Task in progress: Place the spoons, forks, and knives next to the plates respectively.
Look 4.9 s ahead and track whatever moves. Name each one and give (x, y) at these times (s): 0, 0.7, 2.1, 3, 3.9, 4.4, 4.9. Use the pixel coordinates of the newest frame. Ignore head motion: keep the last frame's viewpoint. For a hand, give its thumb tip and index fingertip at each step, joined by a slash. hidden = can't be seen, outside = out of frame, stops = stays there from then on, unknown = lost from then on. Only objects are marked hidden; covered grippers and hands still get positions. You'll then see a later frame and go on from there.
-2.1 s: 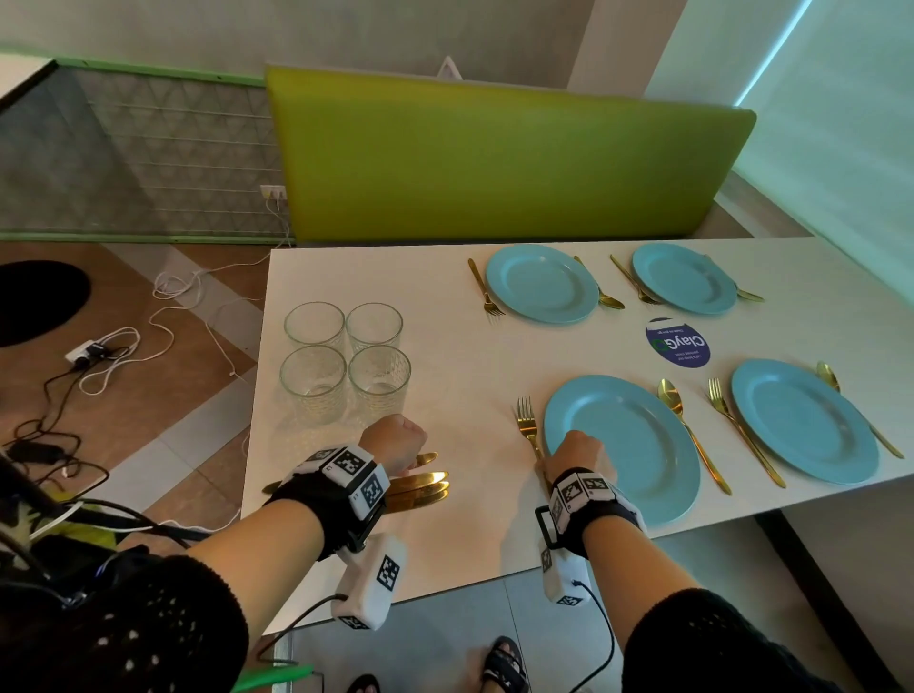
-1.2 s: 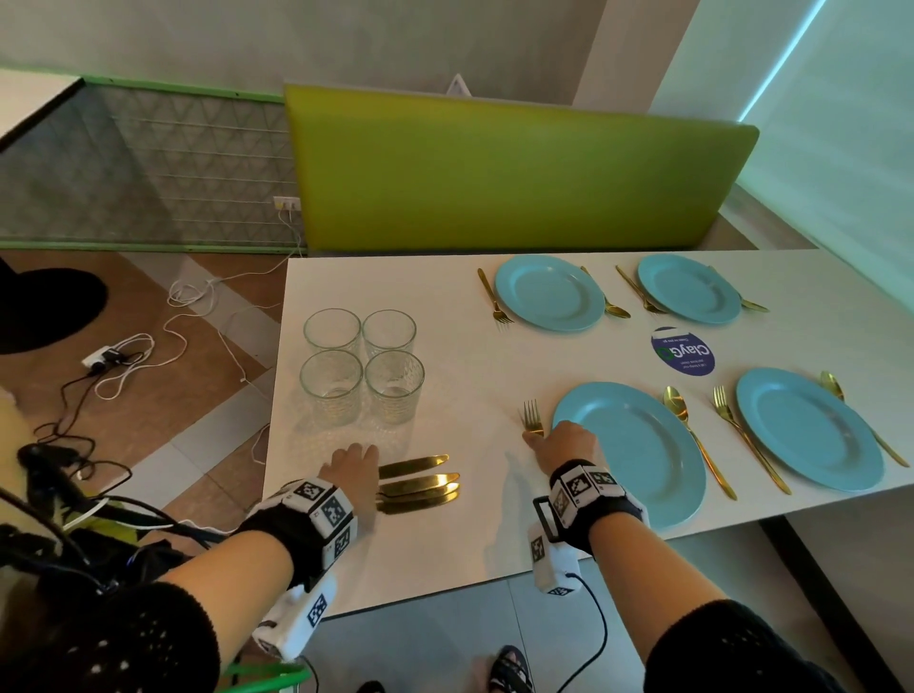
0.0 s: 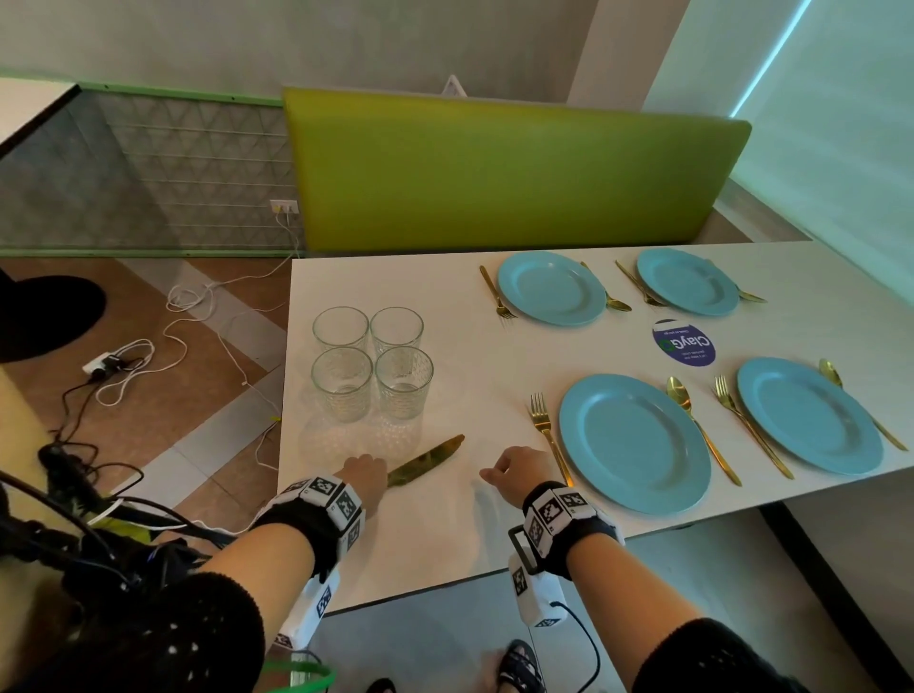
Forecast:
gold knife: hidden hidden (523, 433) (532, 439) (539, 449) stops
gold knife: (396, 476) (444, 432) (456, 396) (457, 404) (463, 407) stops
left hand: (365, 487)/(375, 467) (448, 451)/(443, 443) (462, 404)/(467, 414) (463, 412)/(467, 423) (471, 410)/(475, 423) stops
right hand: (484, 465)/(502, 471) (470, 451)/(473, 467) (529, 449)/(532, 455) (547, 459)/(544, 464) (577, 443)/(572, 453) (549, 467)/(551, 473) (554, 471)/(557, 478)

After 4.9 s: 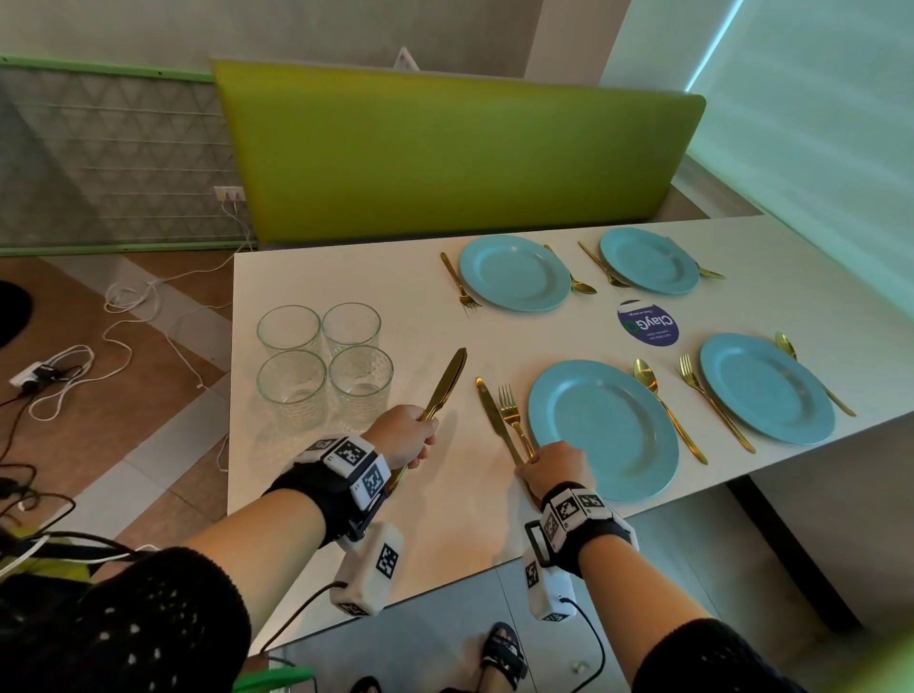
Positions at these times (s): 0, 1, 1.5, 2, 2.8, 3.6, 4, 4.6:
gold knife: (507, 440) (527, 384) stops
gold knife: hidden hidden hidden (647, 374) (666, 394) stops
gold knife: (426, 417) (457, 396) (585, 378) (650, 356) (645, 336) stops
left hand: (436, 417)/(439, 430) (466, 395)/(471, 409) (587, 375)/(597, 398) (655, 357)/(662, 366) (641, 338)/(660, 347) (644, 333)/(649, 343) (650, 338)/(653, 349) (651, 339)/(654, 349)
right hand: (525, 465)/(528, 471) (548, 438)/(561, 462) (586, 380)/(585, 403) (658, 362)/(661, 365) (692, 398)/(684, 400) (699, 402)/(694, 411) (704, 405)/(696, 410) (707, 403)/(700, 410)

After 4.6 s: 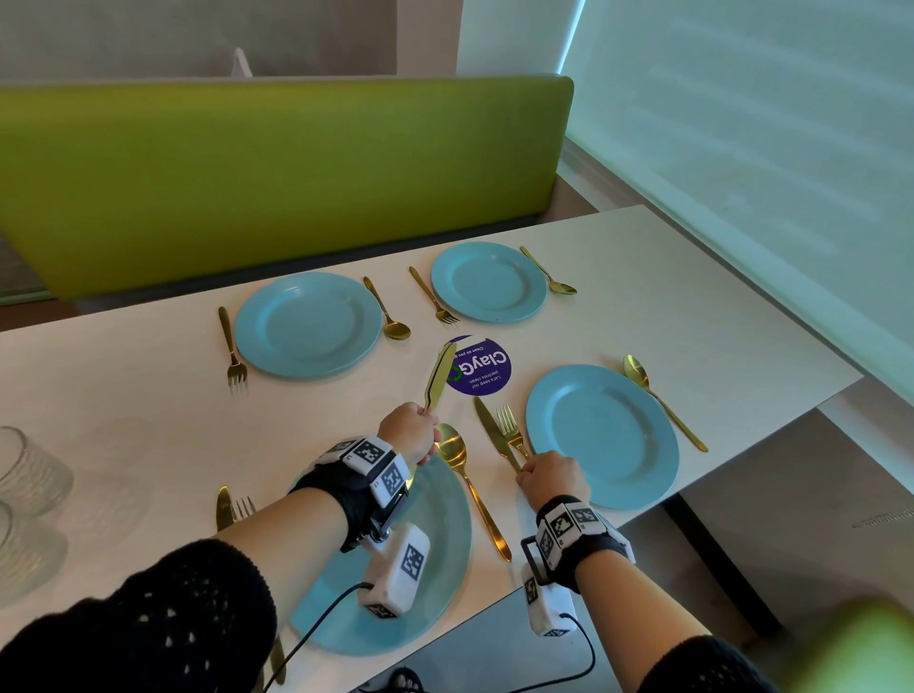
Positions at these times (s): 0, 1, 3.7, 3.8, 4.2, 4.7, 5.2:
gold knife: hidden hidden hidden (409, 283) (409, 284) (426, 307) (426, 307)
gold knife: (427, 409) (409, 432) (223, 355) (223, 355) (231, 357) (272, 356) (183, 499)
left hand: (432, 409)/(439, 419) (410, 443)/(422, 453) (242, 345)/(243, 359) (242, 345)/(245, 359) (249, 344)/(250, 360) (274, 357)/(277, 363) (171, 502)/(187, 454)
right hand: (527, 468)/(524, 473) (510, 463)/(506, 461) unknown

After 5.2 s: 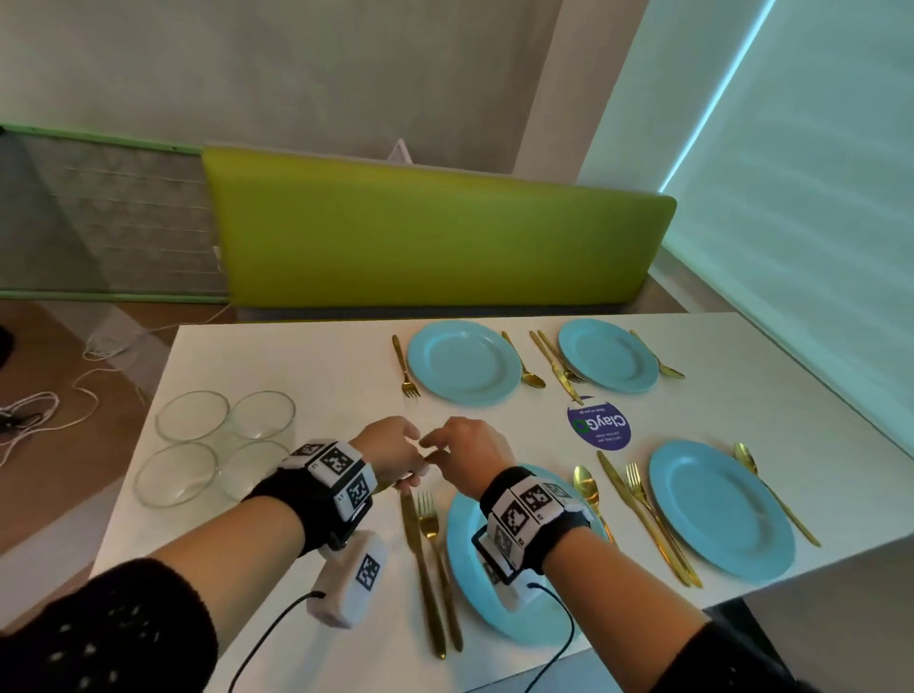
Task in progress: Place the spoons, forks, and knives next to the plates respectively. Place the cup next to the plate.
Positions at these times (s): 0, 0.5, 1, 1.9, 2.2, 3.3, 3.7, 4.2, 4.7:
gold knife: (410, 476) (392, 416) (378, 372) (375, 357) (384, 352) (394, 379) stops
left hand: (417, 473)/(417, 441) (386, 450)/(368, 406) (288, 331)/(287, 331) (284, 328)/(284, 327) (290, 330)/(290, 328) (345, 366)/(346, 364) (287, 575)/(268, 596) (191, 527)/(135, 486) (209, 511)/(171, 459)
right hand: (427, 448)/(416, 437) (384, 447)/(381, 447) (371, 365)/(375, 377) (389, 360)/(390, 365) (396, 356)/(397, 362) (381, 401)/(403, 401) (336, 491)/(353, 485) (249, 528)/(305, 460) (232, 521)/(284, 461)

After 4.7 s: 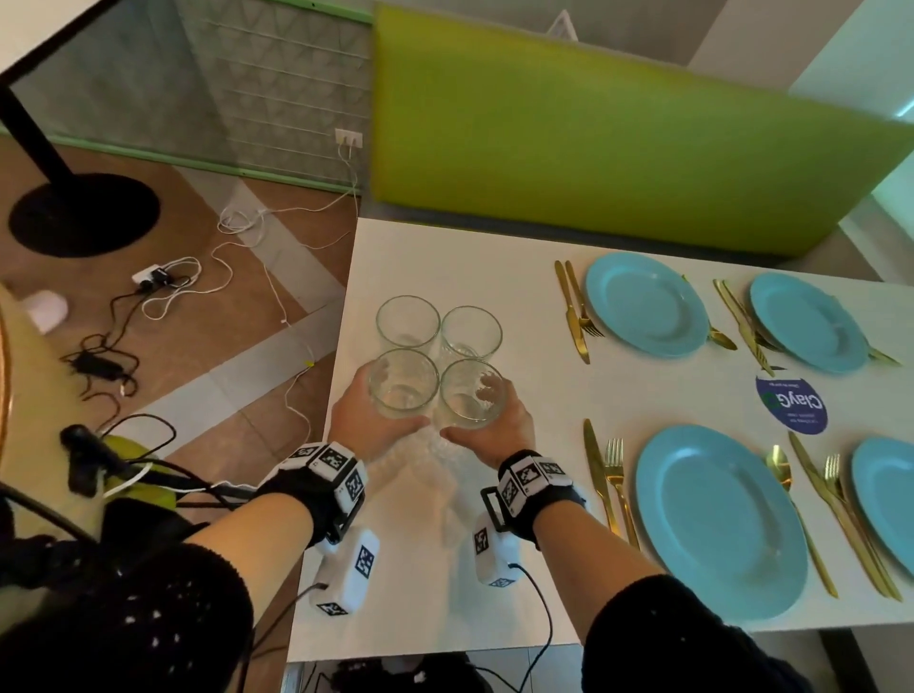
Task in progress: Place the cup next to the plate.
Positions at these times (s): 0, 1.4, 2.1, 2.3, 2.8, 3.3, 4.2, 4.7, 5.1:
clear drinking glass: (401, 390) (827, 364) (837, 368) (840, 372) (845, 381) (838, 391) stops
clear drinking glass: (471, 400) outside outside stops
left hand: (428, 419)/(385, 361) (842, 398)/(797, 338) (856, 401)/(810, 350) (860, 404)/(815, 352) (860, 409)/(821, 358) (850, 419)/(816, 368) (699, 364)/(686, 328) (436, 328)/(363, 291) (433, 364)/(368, 303)
right hand: (441, 431)/(481, 382) (901, 414)/outside (909, 399)/outside (911, 402)/outside (899, 401)/outside (907, 425)/outside (751, 428)/(810, 416) (499, 396)/(542, 360) (457, 375)/(498, 332)

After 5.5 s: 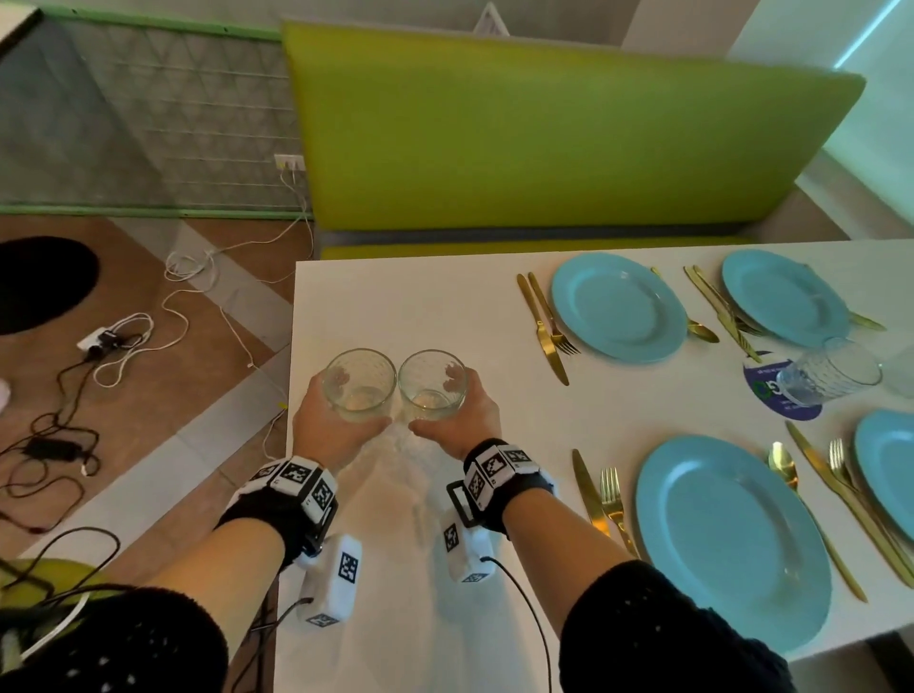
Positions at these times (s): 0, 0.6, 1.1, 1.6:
clear drinking glass: (358, 389) (529, 372) (623, 384) (633, 388)
clear drinking glass: (431, 389) (679, 379) (765, 387) (758, 385)
left hand: (386, 417)/(342, 371) (558, 407)/(514, 350) (648, 419)/(610, 358) (658, 422)/(620, 365)
right hand: (411, 424)/(447, 374) (645, 392)/(688, 377) (737, 395)/(789, 398) (728, 393)/(773, 391)

